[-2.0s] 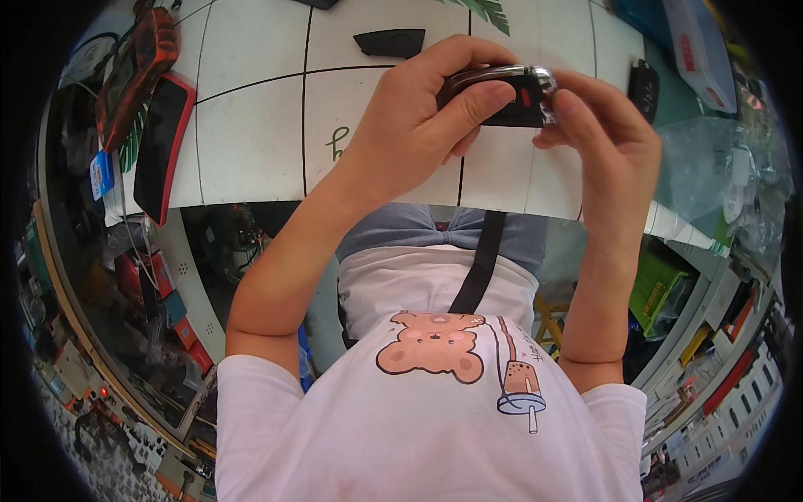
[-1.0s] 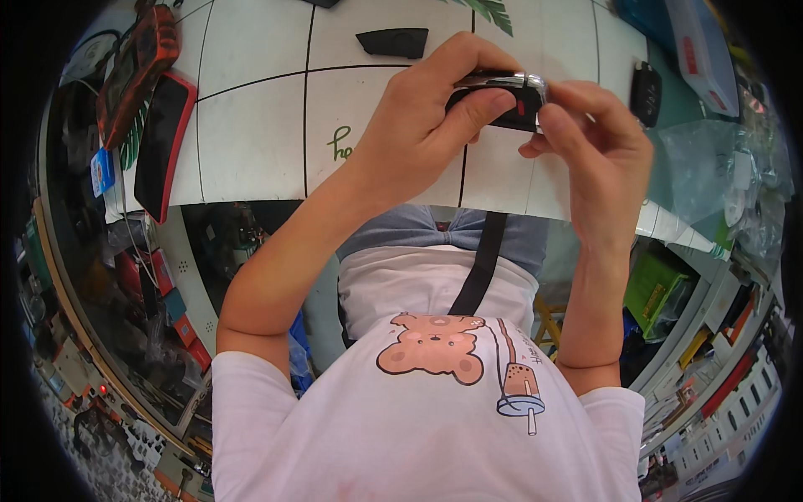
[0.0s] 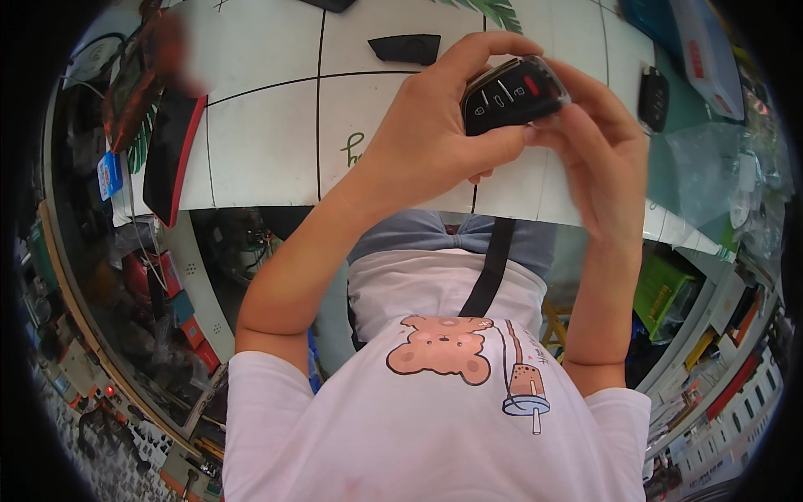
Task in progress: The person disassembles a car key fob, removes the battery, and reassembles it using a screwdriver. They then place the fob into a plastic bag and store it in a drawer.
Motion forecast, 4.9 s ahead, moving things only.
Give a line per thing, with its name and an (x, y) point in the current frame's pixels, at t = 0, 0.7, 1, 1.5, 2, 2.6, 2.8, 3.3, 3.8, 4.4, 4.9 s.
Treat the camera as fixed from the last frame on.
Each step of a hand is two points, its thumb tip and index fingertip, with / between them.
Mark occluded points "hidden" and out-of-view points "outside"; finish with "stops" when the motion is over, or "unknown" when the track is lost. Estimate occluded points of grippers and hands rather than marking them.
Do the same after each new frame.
black and chrome car key fob: (512, 98) (502, 106) (498, 115) (524, 129) (521, 136) (519, 121) (517, 118) (522, 108) (522, 104) (517, 100) (516, 95)
left hand: (522, 132)/(531, 57) (516, 119)/(506, 97) (500, 130)/(494, 110) (514, 137)/(545, 80) (504, 131)/(544, 81) (505, 136)/(532, 82) (525, 134)/(532, 82) (548, 127)/(550, 97) (546, 122)/(555, 96) (539, 119)/(553, 93) (532, 141)/(538, 56)
right hand: (566, 102)/(547, 65) (539, 127)/(547, 78) (532, 143)/(536, 90) (567, 141)/(570, 114) (562, 144)/(567, 104) (540, 158)/(566, 81) (545, 157)/(566, 81) (553, 157)/(558, 75) (553, 158)/(555, 73) (549, 155)/(544, 79) (538, 127)/(540, 48)

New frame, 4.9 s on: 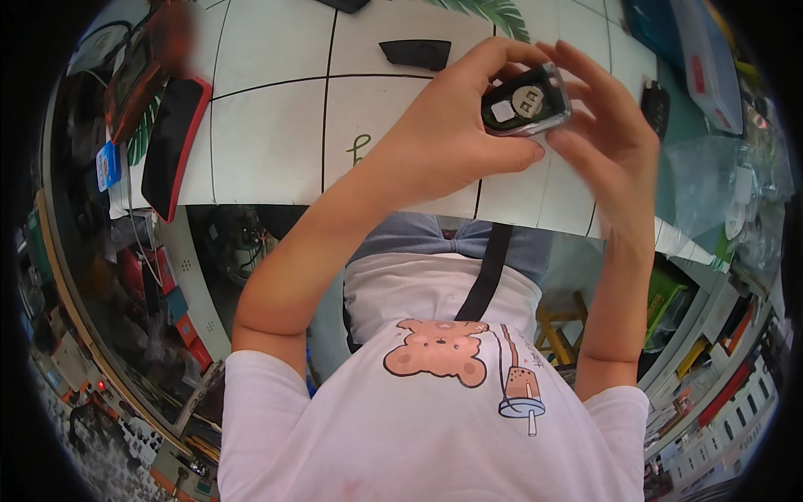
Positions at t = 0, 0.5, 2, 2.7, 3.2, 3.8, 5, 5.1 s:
black and chrome car key fob: (523, 104) (552, 123) (554, 65) (539, 97) (539, 100) (552, 104) (567, 119) (567, 120)
black key fob back cover: (417, 54) hidden (634, 163) (593, 135) (606, 145) (606, 177) (637, 158) (637, 159)
left hand: (537, 150)/(546, 67) (467, 108)/(468, 56) (555, 78)/(562, 54) (540, 99)/(550, 70) (524, 95)/(552, 76) (538, 123)/(554, 75) (563, 157)/(569, 92) (562, 156)/(564, 90)
right hand: (543, 137)/(549, 60) (566, 158)/(580, 117) (645, 166)/(645, 137) (609, 132)/(606, 96) (626, 141)/(620, 107) (614, 141)/(599, 113) (597, 145)/(604, 118) (594, 146)/(604, 120)

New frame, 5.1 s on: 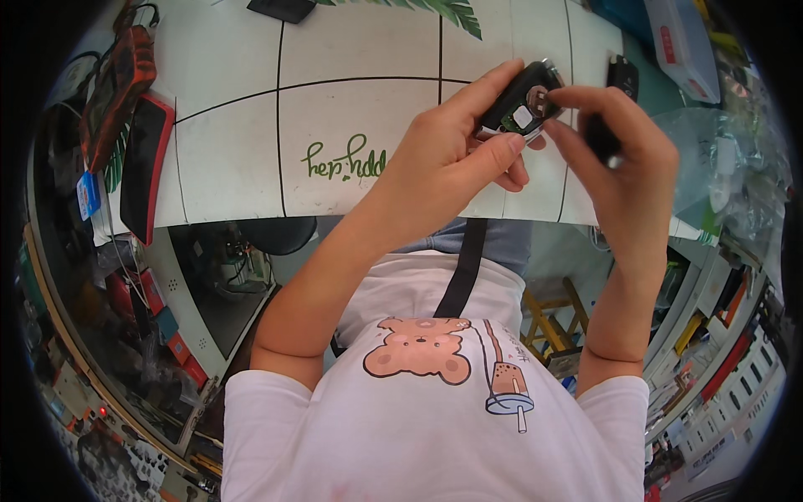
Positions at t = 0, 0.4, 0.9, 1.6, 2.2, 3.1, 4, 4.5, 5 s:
black and chrome car key fob: (522, 104) (530, 132) (507, 128) (469, 91) (469, 91) (469, 91) (477, 112) stops
black key fob back cover: (602, 137) (576, 150) (563, 136) (550, 97) (546, 97) (549, 90) stops
blue-handled screwdriver: hidden hidden hidden hidden hidden (592, 172) (567, 182) (554, 171) (555, 167)
left hand: (518, 142)/(519, 74) (519, 159)/(528, 94) (506, 149)/(516, 98) unknown
right hand: (554, 128)/(562, 99) (543, 143)/(547, 111) (529, 136)/(538, 113) (548, 83)/(560, 62) (555, 81)/(556, 66) (589, 186)/(586, 151) (568, 194)/(574, 170) (552, 185)/(556, 163) (554, 182)/(558, 157)

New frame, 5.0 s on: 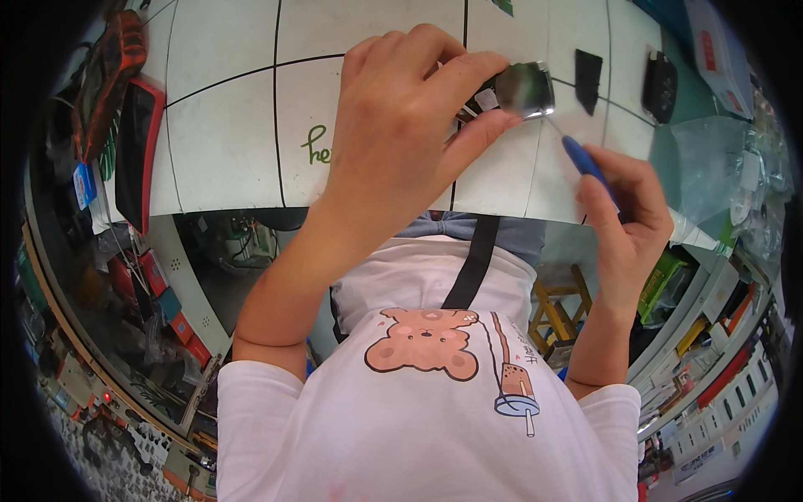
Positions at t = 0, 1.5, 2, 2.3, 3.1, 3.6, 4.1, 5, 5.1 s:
blue-handled screwdriver: (586, 164) (568, 56) (561, 59) (584, 54) (620, 64) (612, 180) (619, 154) (691, 127) (705, 120)
left hand: (488, 121)/(498, 71) (464, 138)/(464, 87) (459, 136)/(460, 85) (431, 115)/(441, 76) (452, 132)/(457, 77) (493, 136)/(507, 79) (494, 138)/(512, 87) (494, 134)/(502, 89) (492, 132)/(500, 83)
right hand: (584, 181)/(590, 154) (550, 101)/(558, 104) (551, 109)/(564, 106) (558, 111)/(554, 71) (587, 117)/(594, 71) (633, 222)/(634, 165) (664, 176)/(650, 160) (701, 158)/(688, 130) (699, 150)/(693, 121)

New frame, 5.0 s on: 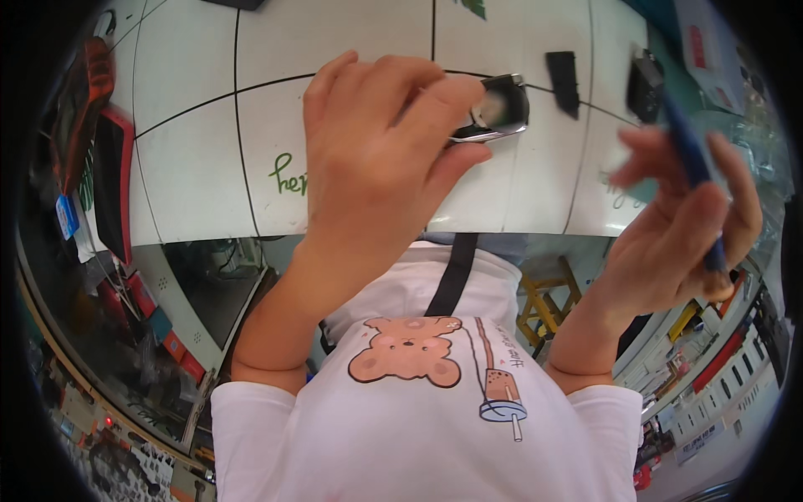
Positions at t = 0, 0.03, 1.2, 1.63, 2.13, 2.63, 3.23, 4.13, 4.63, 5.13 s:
black and chrome car key fob: (484, 109) (484, 110) (501, 123) (489, 122) (496, 108) (505, 109) (508, 113) (503, 114) (503, 116) (515, 121)
black key fob back cover: (563, 83) (563, 83) (537, 103) (516, 101) (500, 98) (508, 104) (513, 109) (507, 108) (508, 110) (518, 120)
blue-handled screwdriver: (690, 151) (707, 143) (599, 97) (578, 94) (581, 92) (581, 58) (577, 52) stops
left hand: (473, 146)/(481, 99) (471, 143)/(479, 93) (470, 122)/(480, 60) (491, 169)/(489, 69) (473, 144)/(471, 77) (466, 132)/(485, 82) (461, 134)/(467, 83) (455, 132)/(463, 87) (457, 133)/(465, 87) (480, 128)/(499, 87)
right hand: (697, 177)/(684, 145) (695, 168)/(690, 135) (552, 105)/(559, 68) (527, 109)/(540, 78) (516, 129)/(539, 76) (596, 108)/(582, 42) (564, 117)/(558, 104) (537, 104)/(541, 104) (538, 99)/(544, 97) (537, 94)/(550, 94)

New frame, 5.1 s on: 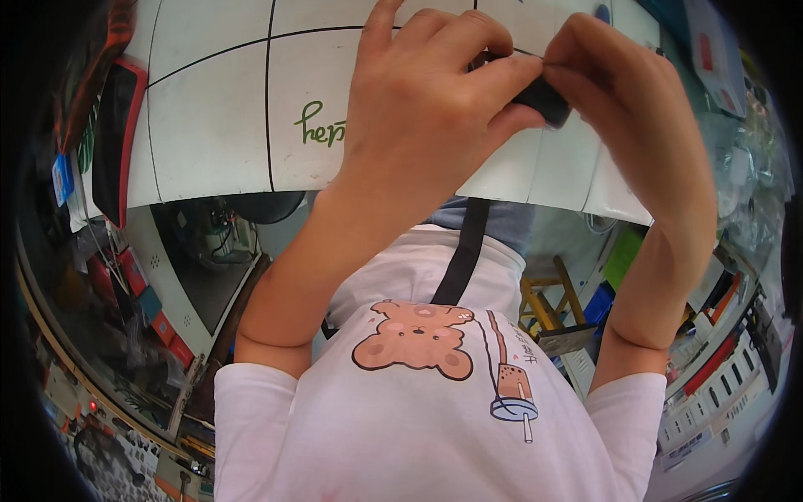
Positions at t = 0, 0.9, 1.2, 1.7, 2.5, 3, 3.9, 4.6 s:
black and chrome car key fob: (536, 98) (522, 98) (514, 93) (524, 95) (526, 98) (527, 100) (520, 99) (515, 83)
black key fob back cover: (540, 97) (523, 96) (515, 89) (526, 92) (529, 94) (530, 96) (523, 96) (516, 77)
left hand: (502, 103)/(523, 65) (509, 112)/(547, 77) (494, 105)/(522, 58) (468, 90)/(477, 39) (475, 92)/(489, 49) (459, 96)/(483, 66) (462, 103)/(499, 72) (518, 97)/(539, 18)
right hand: (560, 72)/(572, 73) (539, 131)/(561, 89) (536, 126)/(558, 87) (560, 129)/(568, 90) (568, 127)/(569, 80) (558, 133)/(564, 91) (540, 144)/(548, 103) (534, 111)/(554, 79)

